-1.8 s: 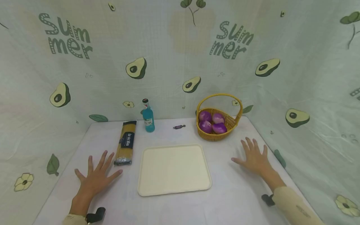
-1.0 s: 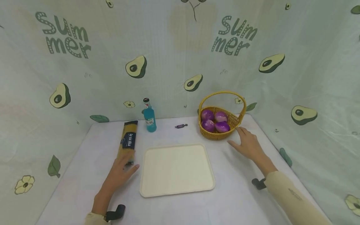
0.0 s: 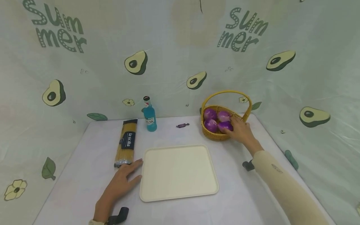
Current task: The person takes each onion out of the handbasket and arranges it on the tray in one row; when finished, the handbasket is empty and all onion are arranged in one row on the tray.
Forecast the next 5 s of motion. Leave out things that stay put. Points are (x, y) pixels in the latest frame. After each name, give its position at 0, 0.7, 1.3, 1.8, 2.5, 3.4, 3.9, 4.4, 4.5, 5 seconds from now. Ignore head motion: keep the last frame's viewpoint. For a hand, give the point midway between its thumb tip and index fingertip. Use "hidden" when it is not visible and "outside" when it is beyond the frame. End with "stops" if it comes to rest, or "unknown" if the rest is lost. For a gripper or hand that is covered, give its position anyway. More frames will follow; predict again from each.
dark purple onion: (226, 127) (225, 126) (225, 125) (226, 124) (225, 125) (220, 129) (218, 130) (215, 132) (214, 133) (211, 136)
right hand: (230, 124) (228, 124) (228, 123) (228, 122) (227, 123) (221, 127) (220, 129) (216, 133) (216, 133) (213, 136)

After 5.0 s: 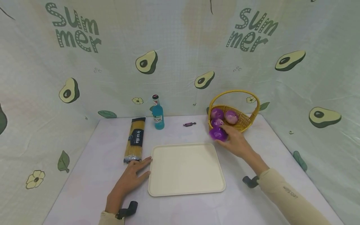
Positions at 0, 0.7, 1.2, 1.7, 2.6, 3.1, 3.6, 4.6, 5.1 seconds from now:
dark purple onion: (218, 134) (213, 137) (208, 139) (203, 141) (192, 144) (188, 146) (183, 148) (172, 150) (168, 150)
right hand: (221, 135) (215, 137) (210, 140) (204, 142) (194, 145) (189, 147) (183, 148) (172, 151) unknown

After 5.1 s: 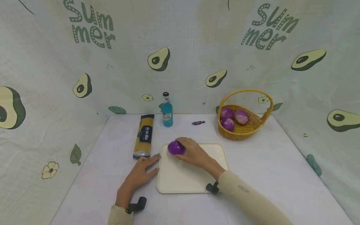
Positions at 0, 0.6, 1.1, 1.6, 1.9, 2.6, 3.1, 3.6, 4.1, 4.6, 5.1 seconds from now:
dark purple onion: (178, 148) (173, 148) (171, 149) (170, 149) stops

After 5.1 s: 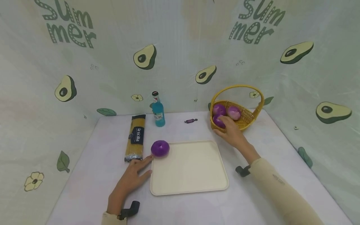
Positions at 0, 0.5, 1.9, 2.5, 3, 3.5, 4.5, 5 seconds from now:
right hand: (218, 125) (222, 121) (224, 119) (222, 119) (223, 118) (226, 117) (223, 119) (218, 123)

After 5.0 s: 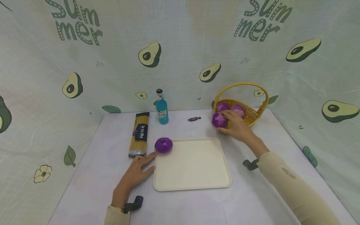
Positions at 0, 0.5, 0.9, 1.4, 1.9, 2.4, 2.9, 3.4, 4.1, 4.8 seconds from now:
purple onion with pale patch: (220, 121) (216, 122) (213, 125) (209, 127) (203, 131) (199, 134) (196, 135) (193, 136) (188, 139) (184, 141)
right hand: (222, 121) (219, 123) (216, 126) (211, 128) (205, 133) (201, 136) (197, 138) (194, 138) (189, 140) (184, 143)

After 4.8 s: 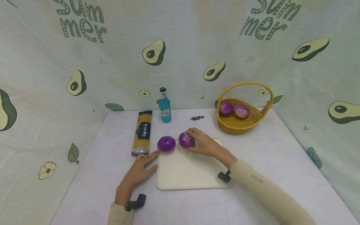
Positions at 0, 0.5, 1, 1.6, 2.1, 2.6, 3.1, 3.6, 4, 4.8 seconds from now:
right hand: (187, 142) (185, 144) (185, 143) (196, 136) (207, 132) (218, 127) (227, 122) (231, 117) (232, 114) (230, 109)

